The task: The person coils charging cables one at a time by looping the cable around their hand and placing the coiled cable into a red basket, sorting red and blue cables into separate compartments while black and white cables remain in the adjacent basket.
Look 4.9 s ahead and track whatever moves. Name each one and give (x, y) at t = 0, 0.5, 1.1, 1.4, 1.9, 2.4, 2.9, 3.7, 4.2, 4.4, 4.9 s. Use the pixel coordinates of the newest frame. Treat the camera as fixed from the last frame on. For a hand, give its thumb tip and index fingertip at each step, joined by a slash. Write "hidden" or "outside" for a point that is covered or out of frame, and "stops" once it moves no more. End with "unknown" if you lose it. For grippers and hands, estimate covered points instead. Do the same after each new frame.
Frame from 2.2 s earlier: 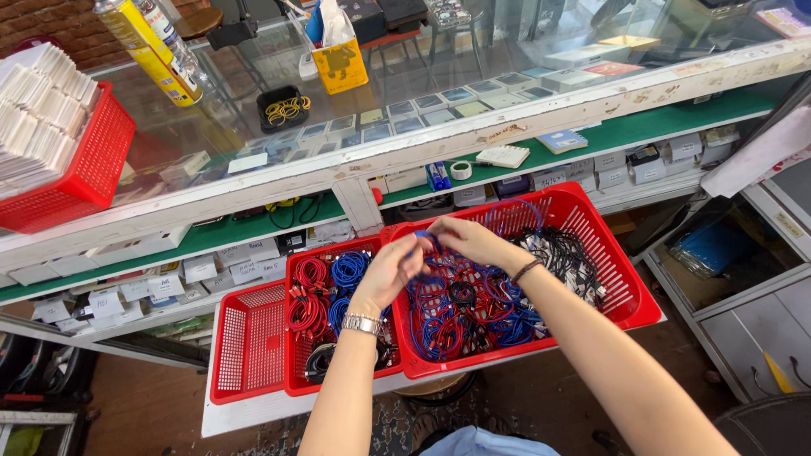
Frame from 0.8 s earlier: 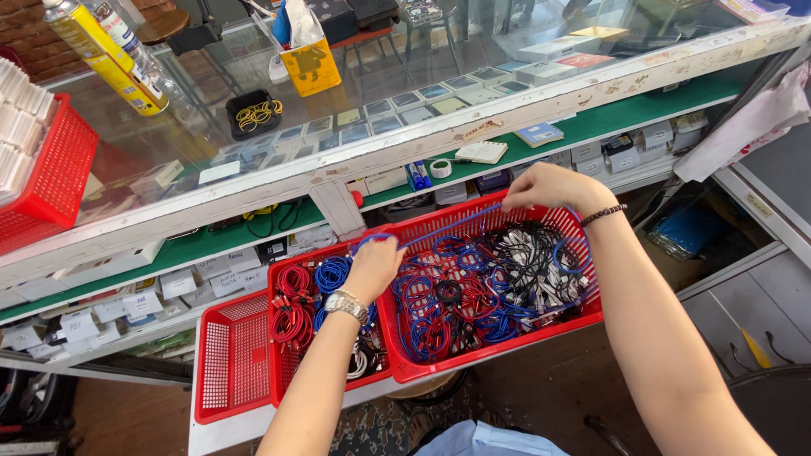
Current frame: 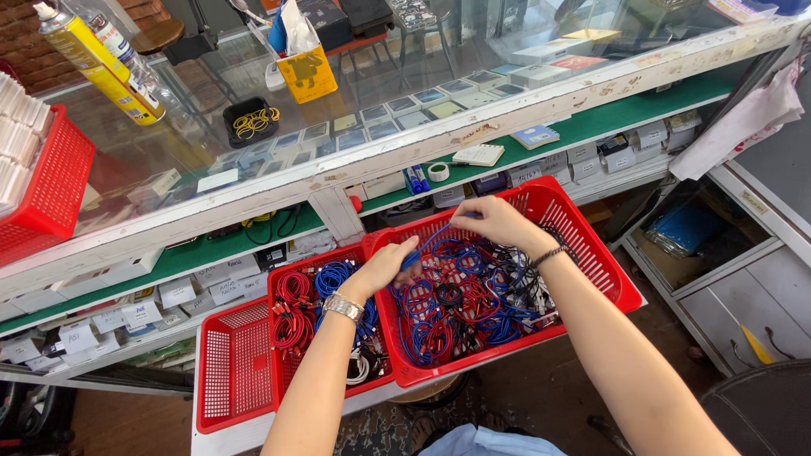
blue charging cable: (418, 253) (380, 210) (428, 211) (405, 236) (425, 249) (408, 252) (367, 237) (332, 284) (348, 304) (350, 307) (359, 310)
left hand: (416, 242)/(417, 273) (382, 183)/(394, 188) (418, 230)/(418, 249) (415, 249)/(404, 256) (417, 220)/(417, 240) (403, 238)/(405, 264) (383, 230)/(387, 248) (338, 266)/(344, 281) (358, 303)/(353, 295) (358, 306)/(353, 300) (354, 281)/(348, 284)
right hand: (456, 223)/(457, 224) (437, 265)/(436, 279) (446, 239)/(438, 251) (491, 177)/(489, 191) (447, 233)/(438, 248) (440, 234)/(438, 233) (385, 296)/(386, 294) (340, 288)/(337, 291) (364, 289)/(363, 284) (366, 292)/(361, 278) (390, 242)/(390, 236)

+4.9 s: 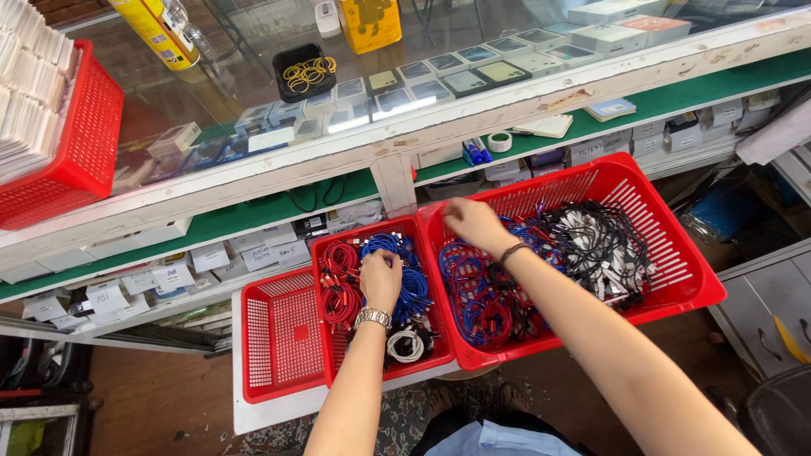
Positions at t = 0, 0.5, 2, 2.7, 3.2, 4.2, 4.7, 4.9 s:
red charging cable: hidden hidden (528, 215) (507, 225) (520, 223) (491, 197) (455, 195) (434, 220)
left hand: (397, 255)/(390, 257) (419, 247)/(417, 249) (519, 201)/(526, 207) (501, 238)/(502, 234) (508, 237)/(506, 225) (488, 209)/(480, 204) (442, 210)/(461, 214) (435, 194)/(449, 197)
right hand: (443, 216)/(442, 210) (466, 279)/(460, 268) (574, 184)/(566, 157) (521, 234)/(532, 247) (526, 196)/(533, 199) (521, 201)/(511, 186) (498, 181)/(490, 185) (449, 288)/(440, 296)

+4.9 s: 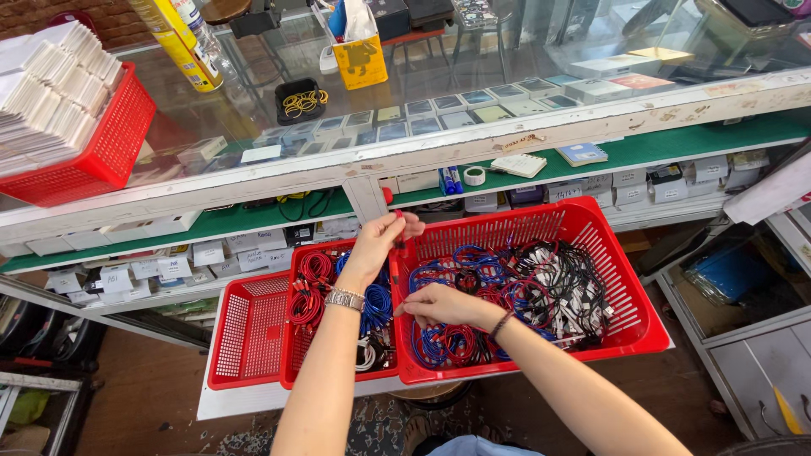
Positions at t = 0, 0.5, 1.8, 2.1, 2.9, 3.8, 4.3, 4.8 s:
red charging cable: (400, 241) (430, 240) (417, 241) (397, 234) (374, 214) (414, 241) (382, 231) (411, 255)
left hand: (402, 217)/(416, 221) (414, 225)/(427, 231) (403, 213)/(409, 228) (409, 233)/(400, 238) (335, 188)/(342, 183) (399, 221)/(392, 250) (391, 227)/(395, 237) (395, 238)/(407, 255)
right hand: (407, 305)/(400, 313) (438, 253)/(429, 263) (431, 248)/(422, 259) (429, 276)/(424, 281) (457, 304)/(452, 305) (514, 223)/(507, 228) (448, 245)/(429, 261) (483, 219)/(475, 231)

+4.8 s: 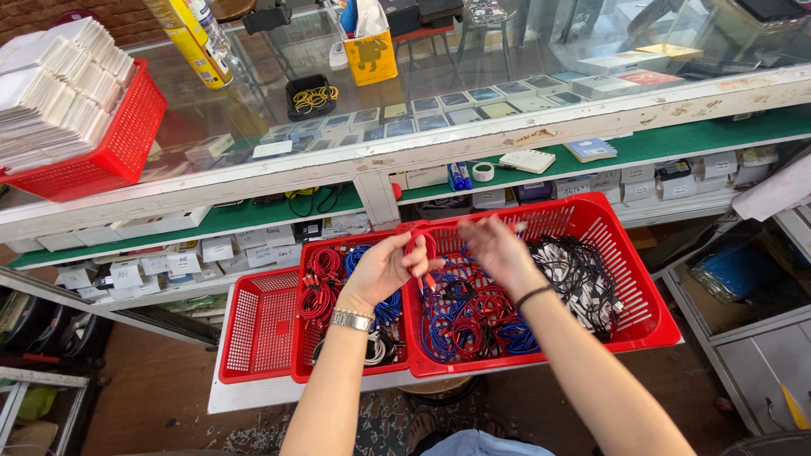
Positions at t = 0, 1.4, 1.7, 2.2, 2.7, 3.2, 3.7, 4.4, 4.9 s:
red charging cable: (422, 250) (348, 269) (325, 262) (323, 261) (327, 260) (330, 262) (323, 261) stops
red charging cable: hidden (491, 303) (491, 303) (491, 303) (491, 303) (491, 303) (480, 299) (465, 292) (471, 236)
left hand: (406, 233)/(418, 250) (325, 247)/(336, 261) (304, 244)/(305, 248) (323, 262)/(320, 255) (325, 261)/(321, 256) (321, 258)/(320, 255) (369, 227)/(373, 225) (458, 278)/(457, 277) (456, 237)/(457, 225)
right hand: (492, 215)/(485, 227) (363, 259)/(358, 250) (339, 249)/(338, 242) (330, 248)/(330, 241) (343, 246)/(341, 242) (350, 240)/(344, 238) (395, 228)/(390, 228) (469, 287)/(472, 282) (484, 236)/(485, 227)

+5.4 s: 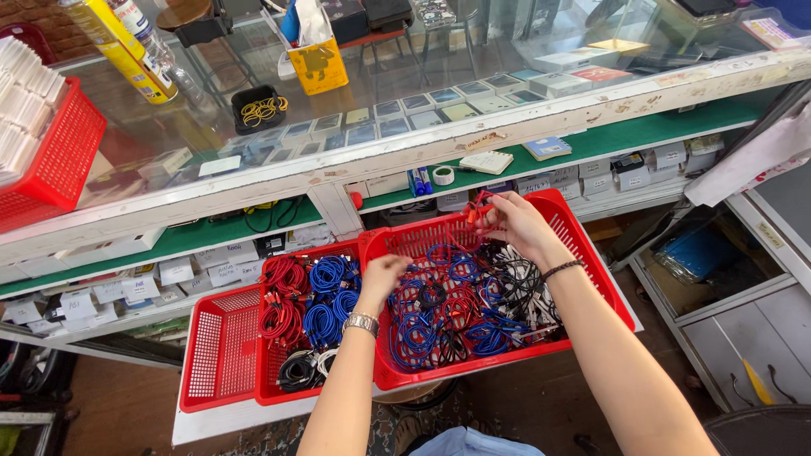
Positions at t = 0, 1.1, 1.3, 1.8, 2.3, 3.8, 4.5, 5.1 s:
red charging cable: (474, 215) (431, 229) (398, 247) (430, 234) (422, 203) (407, 216) (376, 232) (375, 231)
left hand: (405, 263)/(411, 259) (422, 211)/(418, 212) (407, 209)/(400, 214) (389, 248)/(382, 270) (432, 222)/(437, 224) (389, 243)/(402, 259) (368, 226)/(382, 227) (378, 224)/(389, 225)
right hand: (493, 196)/(487, 204) (473, 206)/(461, 200) (472, 251)/(461, 230) (485, 218)/(490, 212) (450, 232)/(453, 241) (454, 160)/(449, 162) (405, 227)/(402, 237) (390, 326)/(386, 330)

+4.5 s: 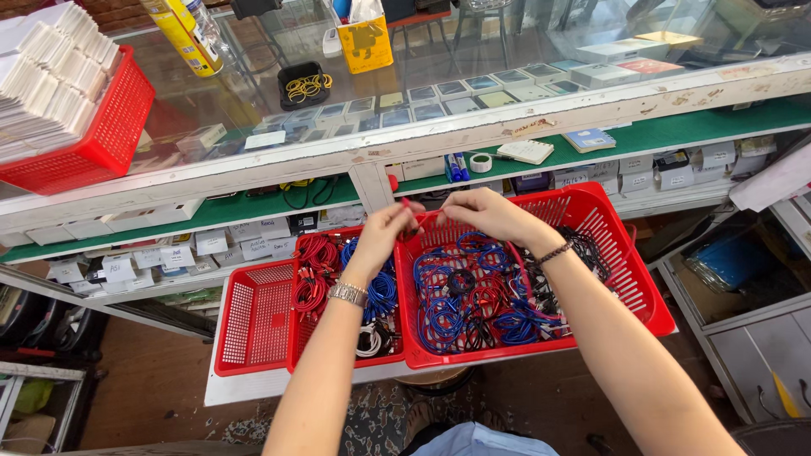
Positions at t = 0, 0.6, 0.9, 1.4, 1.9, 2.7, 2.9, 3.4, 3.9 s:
red charging cable: (417, 214) (414, 214) (437, 226) (424, 226) (423, 203) (424, 200) (434, 229) (447, 250) (399, 213)
left hand: (405, 209)/(418, 211) (414, 208)/(425, 209) (432, 224)/(445, 237) (431, 222)/(442, 240) (436, 202)/(444, 209) (442, 208)/(438, 207) (445, 243)/(434, 236) (443, 261)/(438, 275) (403, 202)/(409, 211)
right hand: (445, 211)/(440, 222) (422, 309)/(417, 314) (468, 198)/(468, 197) (459, 230)/(458, 232) (451, 264)/(442, 269) (462, 259)/(453, 263) (482, 228)/(468, 248) (515, 185)/(516, 197) (437, 282)/(430, 283)

